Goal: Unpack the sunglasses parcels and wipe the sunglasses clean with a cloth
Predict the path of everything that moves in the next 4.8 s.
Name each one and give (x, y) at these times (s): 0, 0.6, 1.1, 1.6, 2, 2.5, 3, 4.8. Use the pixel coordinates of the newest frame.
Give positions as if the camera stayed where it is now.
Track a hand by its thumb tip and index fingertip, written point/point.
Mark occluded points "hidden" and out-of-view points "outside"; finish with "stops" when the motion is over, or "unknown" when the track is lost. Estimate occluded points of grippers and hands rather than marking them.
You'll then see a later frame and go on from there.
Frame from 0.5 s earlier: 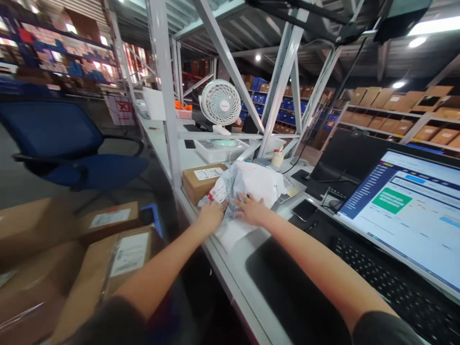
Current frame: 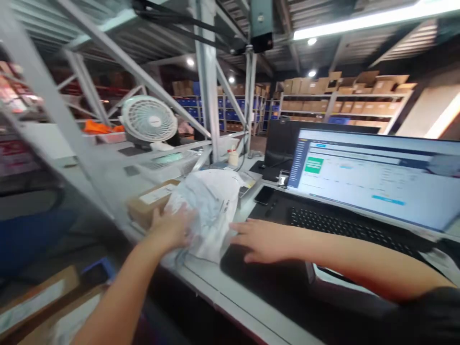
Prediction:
grey plastic courier bag with red lettering: (193, 211) (184, 220) stops
silver box sleeve with sunglasses graphic: (341, 281) (368, 275) (361, 270) (354, 270) (332, 265) (321, 259) (307, 259) (278, 224)
silver inner box tray: hidden hidden hidden (437, 303) (422, 295) (414, 294) (408, 301) (377, 344)
left hand: (188, 239)/(196, 213) (320, 301)/(308, 236) (322, 279)/(306, 238) (317, 278)/(310, 237) (311, 279)/(305, 239) (302, 274)/(291, 233) (284, 268)/(274, 225) (280, 237)/(276, 200)
right hand: (247, 263)/(227, 245) (433, 281)/(405, 277) (443, 338)/(401, 257) (437, 334)/(413, 265) (447, 336)/(419, 271) (452, 338)/(421, 274) outside/(418, 279) outside

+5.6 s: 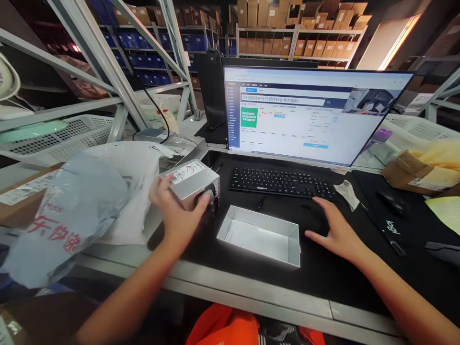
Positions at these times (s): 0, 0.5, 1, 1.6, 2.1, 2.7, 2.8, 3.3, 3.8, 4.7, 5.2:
silver inner box tray: (259, 240) (264, 236) (278, 193) stops
black zippered sunglasses case: (309, 220) (310, 201) (339, 198) (270, 215) (271, 217) (268, 203) (268, 199) (252, 216) (257, 255) (269, 234) (276, 231)
grey pouch with blue drawstring: hidden hidden hidden hidden hidden hidden hidden (256, 206) (257, 240) (338, 201) (342, 225)
left hand: (205, 195)/(173, 174) (239, 244)/(242, 246) (268, 210)/(268, 209) (264, 207)/(258, 198) (281, 231)/(255, 190) (280, 219)/(251, 186) (278, 214)/(247, 182) (253, 219)/(242, 204) (269, 272)/(270, 275) (265, 255)/(254, 264) (271, 255)/(263, 265)
right hand: (308, 231)/(311, 201) (330, 210)/(325, 205) (361, 209)/(340, 208) (290, 246)/(287, 243) (271, 254)/(279, 271) (277, 172)/(289, 197) (282, 156)/(288, 186) (278, 227)/(265, 230) (270, 248)/(262, 228) (342, 197)/(337, 181) (349, 222)/(338, 212)

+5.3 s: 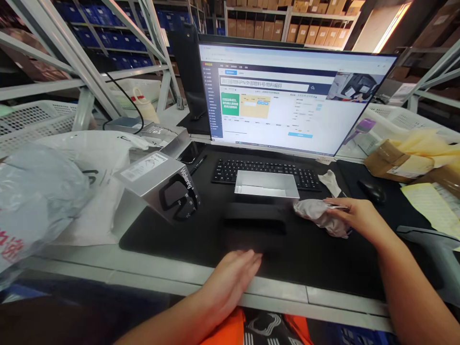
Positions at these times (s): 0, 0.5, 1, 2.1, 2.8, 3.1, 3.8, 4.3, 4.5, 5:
grey pouch with blue drawstring: (321, 216) (332, 211) (332, 211) (243, 213) (234, 196) (247, 203) (249, 197) (213, 209) (214, 212) (207, 228)
pink mirrored sunglasses: hidden hidden hidden hidden hidden (273, 194) (290, 186) (309, 144) (281, 160) (261, 180)
left hand: (251, 251)/(247, 255) (238, 249)/(250, 231) (234, 251)/(251, 245) (239, 217)/(239, 194) (216, 208)/(214, 186) (222, 220)/(216, 180) (211, 195)/(217, 200) (188, 232)/(196, 221) (199, 233)/(200, 213) (238, 186)/(235, 151)
right hand: (329, 208)/(324, 204) (286, 213)/(287, 219) (271, 216)/(266, 215) (270, 206)/(253, 204) (266, 196)/(254, 183) (270, 193)/(260, 188) (288, 189)/(285, 183) (334, 151)/(333, 147) (306, 159)/(305, 152) (283, 174)/(282, 168)

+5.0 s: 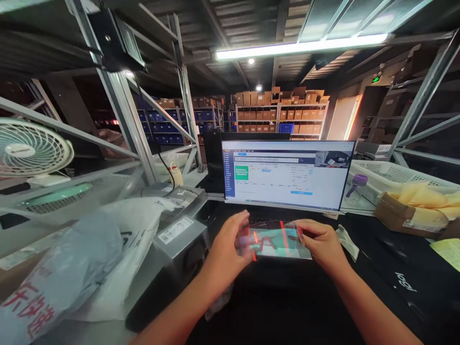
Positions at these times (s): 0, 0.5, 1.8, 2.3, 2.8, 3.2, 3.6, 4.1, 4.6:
pink mirrored sunglasses: (272, 239) (271, 215) (298, 188) (284, 221) (279, 233) (279, 239) (272, 233) (271, 226) (269, 215)
translucent lens protector sheet: hidden (268, 234) (272, 256) (264, 261) stops
light grey cleaning cloth: (347, 241) (347, 241) (347, 241) (347, 241) (347, 241) (341, 236) (336, 232) (338, 233) (336, 210)
left hand: (252, 245)/(249, 214) (252, 220)/(248, 223) (271, 260)/(269, 252) (262, 282)/(254, 279) (263, 237)/(265, 213) (260, 239)/(266, 226) (259, 234)/(260, 224) (257, 232)/(256, 223) (255, 229)/(257, 219)
right hand: (289, 232)/(288, 226) (290, 217)/(285, 228) (326, 202)/(321, 201) (316, 219)/(307, 212) (307, 227)/(299, 222) (320, 231)/(314, 222) (334, 238)/(338, 236) (336, 237)/(340, 234) (348, 196)/(344, 204)

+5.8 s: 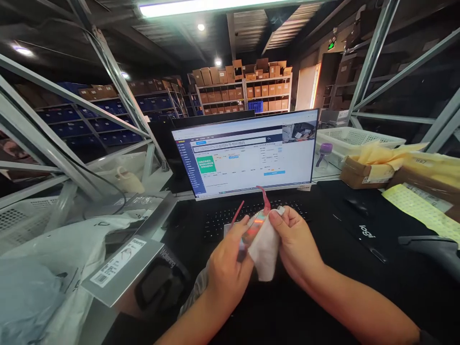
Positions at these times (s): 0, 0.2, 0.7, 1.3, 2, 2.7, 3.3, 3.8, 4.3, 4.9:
pink mirrored sunglasses: (255, 224) (250, 230) (253, 232) (244, 229) (247, 231) (251, 239) (258, 242) (259, 241) (246, 239) (240, 235)
light grey cleaning cloth: (266, 247) (254, 257) (271, 236) (298, 203) (264, 251) (263, 259) (268, 260) (270, 261) (255, 266) (298, 206)
left hand: (248, 247)/(248, 223) (238, 243)/(239, 221) (244, 245)/(247, 222) (240, 244)/(241, 227) (238, 243)/(235, 218) (240, 251)/(242, 222) (246, 254)/(250, 224) (247, 254)/(250, 224) (237, 246)/(235, 219) (226, 245)/(234, 216)
right hand: (269, 215)/(286, 231) (242, 247)/(267, 262) (266, 213)/(283, 219) (308, 190)/(315, 174) (263, 229)/(273, 232) (260, 247)/(267, 235) (249, 245)/(251, 235) (250, 245)/(259, 237) (252, 261)/(264, 256) (297, 197)/(300, 189)

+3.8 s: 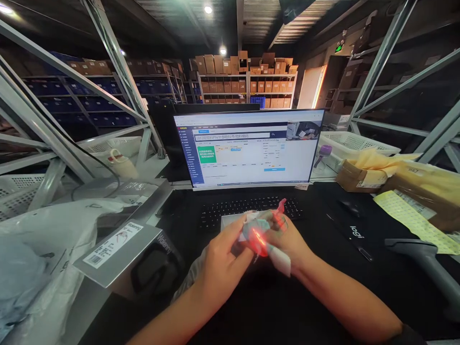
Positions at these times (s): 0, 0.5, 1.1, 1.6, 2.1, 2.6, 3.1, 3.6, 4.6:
pink mirrored sunglasses: (259, 233) (247, 230) (243, 225) (251, 237) (250, 232) (253, 234) (252, 230) (245, 224) (259, 219)
light grey cleaning cloth: (273, 251) (258, 256) (299, 202) (330, 207) stops
left hand: (246, 245)/(252, 216) (238, 236)/(237, 210) (227, 234)/(238, 206) (233, 239)/(248, 212) (236, 232)/(246, 211) (238, 236)/(247, 210) (235, 229)/(231, 204) (228, 225)/(219, 204) (226, 248)/(198, 234)
right hand: (254, 235)/(261, 229) (254, 251)/(266, 247) (300, 193)/(302, 186) (317, 192)/(316, 182) (277, 221)/(268, 212) (283, 224)/(273, 217) (284, 219)/(275, 218) (278, 218)/(273, 220) (264, 211)/(258, 210)

